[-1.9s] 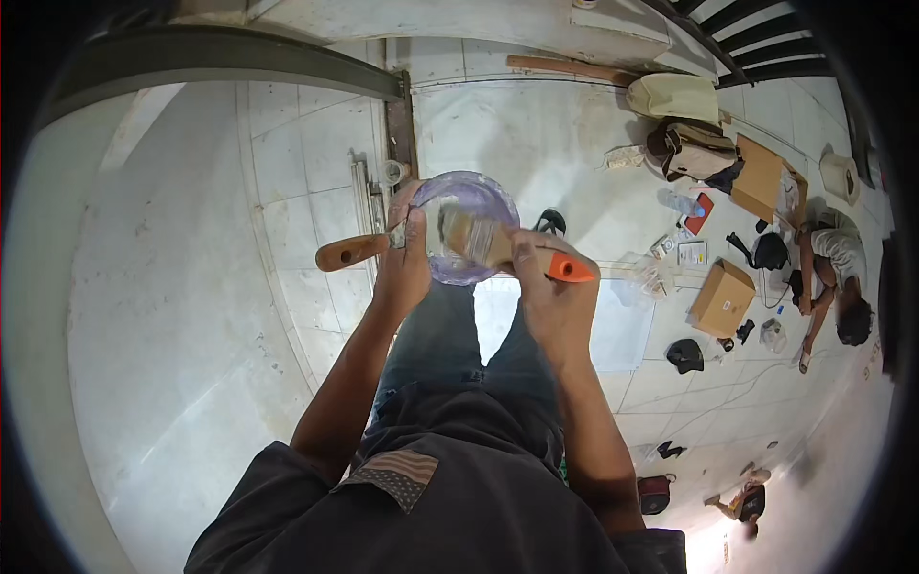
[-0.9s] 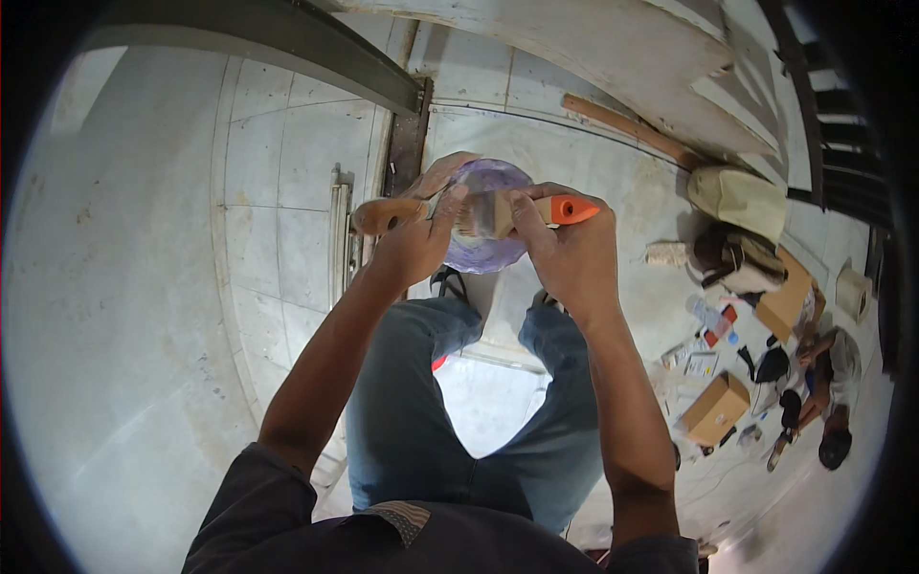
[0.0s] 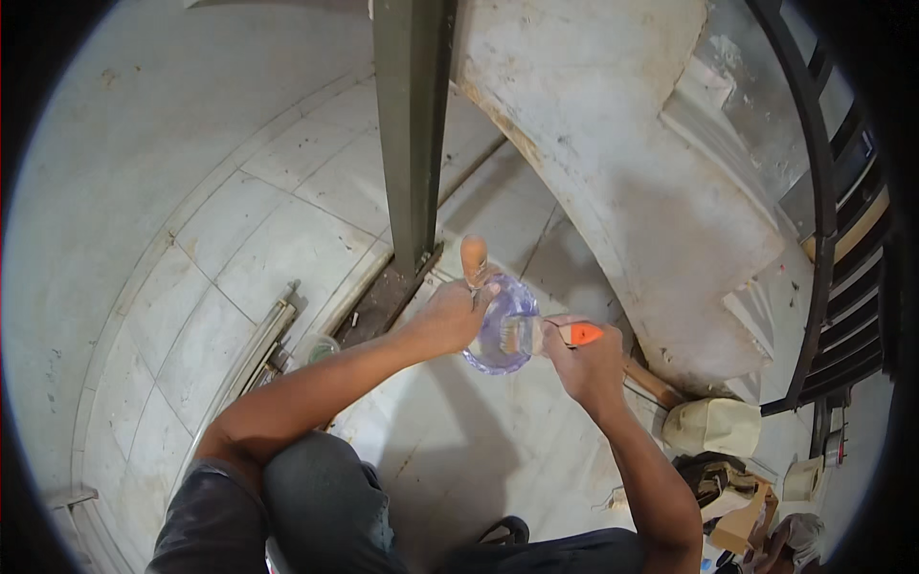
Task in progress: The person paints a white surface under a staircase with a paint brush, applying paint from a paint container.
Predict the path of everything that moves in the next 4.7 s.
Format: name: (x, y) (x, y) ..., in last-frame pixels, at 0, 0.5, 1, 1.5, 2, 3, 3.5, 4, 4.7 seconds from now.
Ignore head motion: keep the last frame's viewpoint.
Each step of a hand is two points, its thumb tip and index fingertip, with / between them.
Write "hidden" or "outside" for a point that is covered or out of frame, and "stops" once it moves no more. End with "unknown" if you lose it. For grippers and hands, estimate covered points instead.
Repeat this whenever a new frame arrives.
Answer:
paint brush with orange-tipped handle: (546, 336) (613, 188) (532, 97) (562, 81) (505, 161) (554, 70) (515, 88) (494, 180) (563, 135)
purple plastic paint container: (498, 324) (488, 269) (507, 272) (501, 268) (485, 265) (415, 261) (410, 260) (421, 261) (426, 263)
putty knife with wooden handle: (475, 283) (427, 235) (452, 241) (442, 239) (436, 244) (356, 239) (345, 237) (363, 235) (363, 239)
left hand: (493, 288)/(492, 279) (454, 234)/(461, 227) (473, 236)/(477, 230) (460, 233)/(465, 230) (451, 231)/(458, 227) (380, 228)/(394, 224) (367, 228)/(376, 227) (380, 227)/(391, 222) (383, 228)/(396, 226)
right hand: (551, 328)/(549, 324) (641, 201)/(637, 190) (532, 105)/(533, 88) (556, 80)/(552, 65) (504, 159)/(493, 140) (553, 71)/(544, 48) (504, 91)/(503, 80) (507, 178)/(493, 162) (579, 145)/(552, 119)

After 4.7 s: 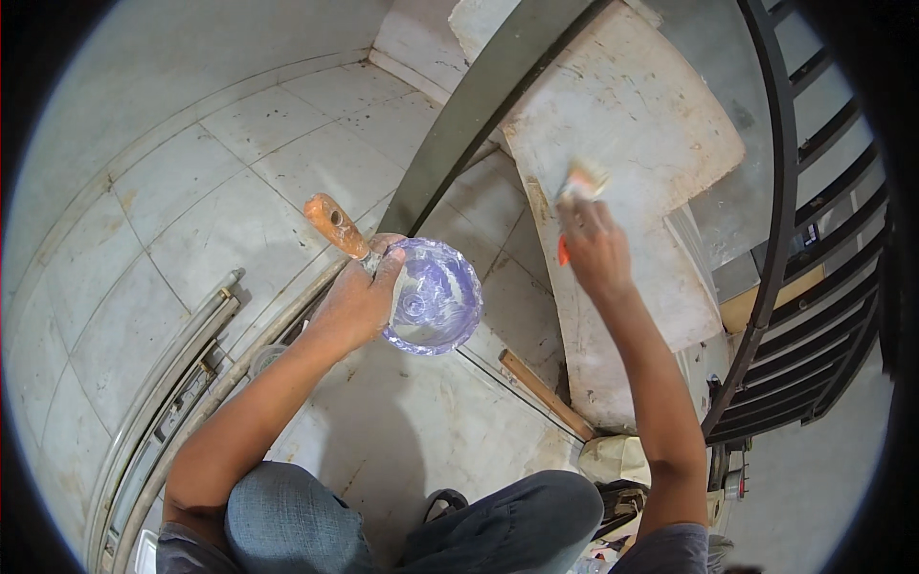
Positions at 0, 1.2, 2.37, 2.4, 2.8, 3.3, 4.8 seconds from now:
paint brush with orange-tipped handle: (576, 205) (670, 195) (718, 198) (705, 198) (722, 195) (741, 226) (597, 277)
left hand: (396, 250)/(397, 248) (397, 250)/(396, 242) (405, 259)/(394, 257) (407, 258)/(397, 254) (399, 264)/(383, 261) (407, 259)/(387, 260) (407, 255)/(377, 280)
right hand: (586, 217)/(572, 188) (662, 214)/(665, 185) (708, 214)/(712, 189) (702, 215)/(704, 190) (730, 194)/(723, 189) (743, 225)/(744, 212) (606, 284)/(604, 259)

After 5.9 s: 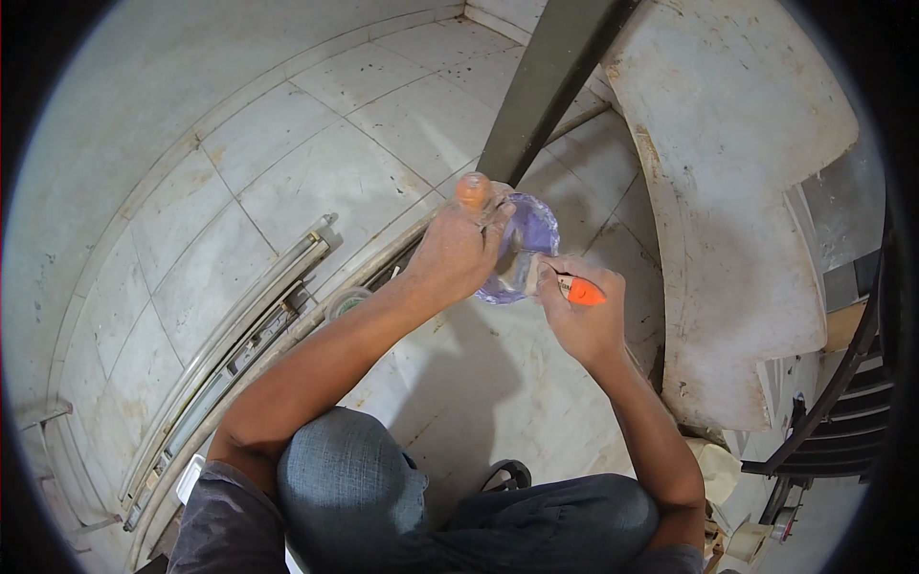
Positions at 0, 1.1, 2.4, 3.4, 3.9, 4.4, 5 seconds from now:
paint brush with orange-tipped handle: (546, 278) (830, 226) (823, 167) (755, 170) (794, 99) (739, 101) (707, 99)
purple plastic paint container: (513, 248) (507, 258) (511, 262) (520, 266) (511, 263) stops
putty knife with wooden handle: (481, 215) (457, 216) (463, 215) (477, 214) (468, 215) (474, 213) (466, 208)
left hand: (511, 212)/(510, 199) (488, 218)/(479, 211) (494, 218)/(489, 208) (509, 220)/(504, 209) (499, 221)/(492, 212) (504, 217)/(497, 208) (496, 214)/(492, 208)
right hand: (545, 273)/(541, 260) (834, 236)/(852, 222) (821, 159)/(828, 132) (743, 190)/(749, 154) (793, 110)/(791, 79) (731, 102)/(724, 85) (702, 104)/(695, 92)

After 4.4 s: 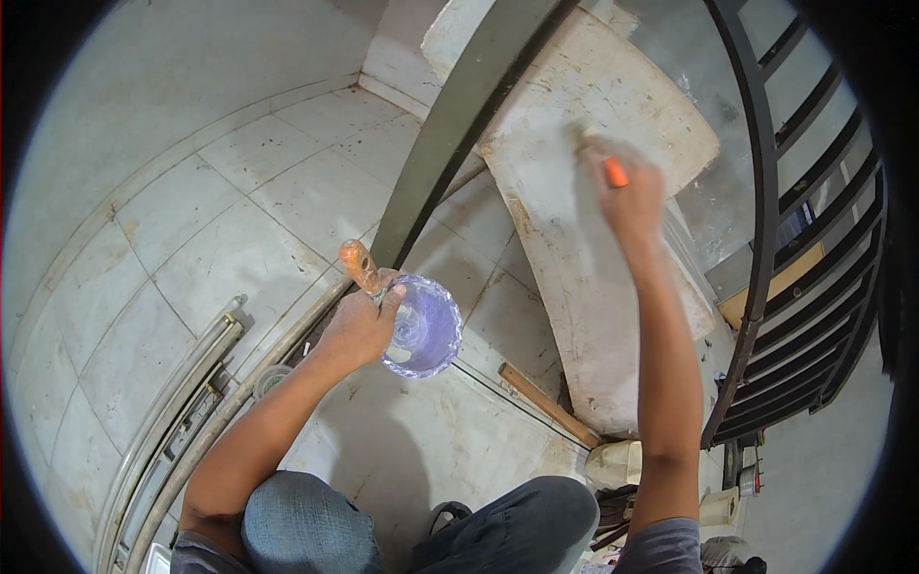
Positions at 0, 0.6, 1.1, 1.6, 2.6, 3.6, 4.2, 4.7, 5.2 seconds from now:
paint brush with orange-tipped handle: (600, 155) (572, 158) (512, 218) (603, 101) (680, 80) (588, 133) (592, 123) (635, 49) (603, 62)
right hand: (593, 157)/(587, 143) (567, 163)/(561, 153) (513, 234)/(504, 218) (600, 126)/(594, 106) (671, 70)/(671, 56) (582, 142)/(580, 133) (593, 143)/(583, 112) (632, 64)/(629, 39) (597, 64)/(587, 58)

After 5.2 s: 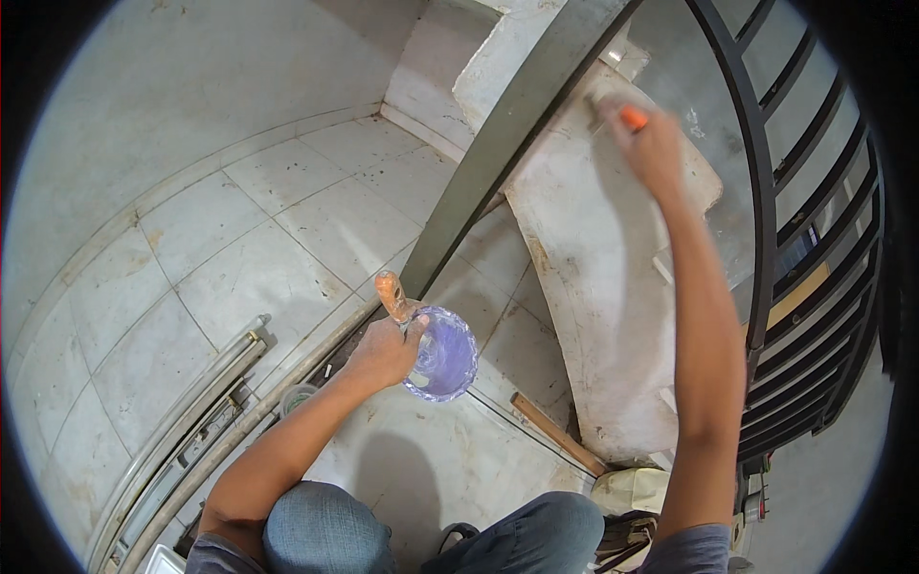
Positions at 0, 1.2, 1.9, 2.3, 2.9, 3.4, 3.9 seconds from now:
paint brush with orange-tipped handle: (615, 110) (511, 246) (588, 228) (708, 178) (721, 191) (703, 195) (631, 222)
putty knife with wooden handle: (402, 314) (403, 313) (396, 313) (388, 315) (383, 315) (386, 313) (392, 313)
left hand: (423, 323)/(416, 318) (429, 321)/(419, 317) (420, 320)/(414, 312) (412, 322)/(405, 314) (408, 320)/(397, 317) (415, 322)/(408, 314) (417, 323)/(407, 315)
right hand: (610, 113)/(600, 107) (520, 255)/(514, 242) (595, 242)/(590, 223) (698, 180)/(707, 164) (713, 195)/(720, 179) (702, 190)/(705, 183) (636, 212)/(638, 208)

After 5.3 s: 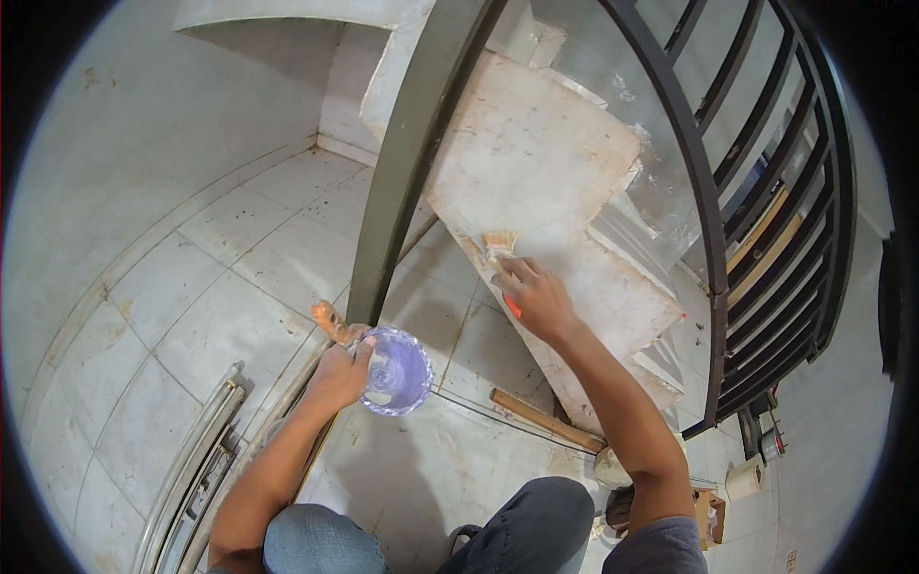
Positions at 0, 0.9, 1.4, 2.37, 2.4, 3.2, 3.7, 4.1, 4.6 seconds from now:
paint brush with orange-tipped handle: (504, 270) (623, 202) (573, 263) (484, 328) (495, 317) (501, 402) (592, 422) (500, 386) (592, 435)
purple plastic paint container: (391, 372) (386, 373) (385, 373) (372, 377) (371, 376) (366, 384) (384, 386) (388, 385) (380, 383)
putty knife with wooden handle: (345, 336) (340, 341) (339, 339) (323, 341) (323, 341) (323, 347) (344, 352) stops
left hand: (373, 338)/(367, 336) (364, 341)/(359, 336) (363, 344)/(359, 339) (355, 342)/(357, 339) (353, 342)/(356, 339) (358, 350)/(359, 352) (378, 351)/(375, 350) (385, 349)/(381, 347) (378, 347)/(373, 347)
right hand: (516, 283)/(503, 265) (628, 211)/(619, 204) (575, 289)/(565, 272) (487, 345)/(482, 331) (494, 338)/(490, 324) (500, 411)/(501, 400) (581, 424)/(584, 417) (496, 394)/(497, 387) (586, 436)/(590, 430)

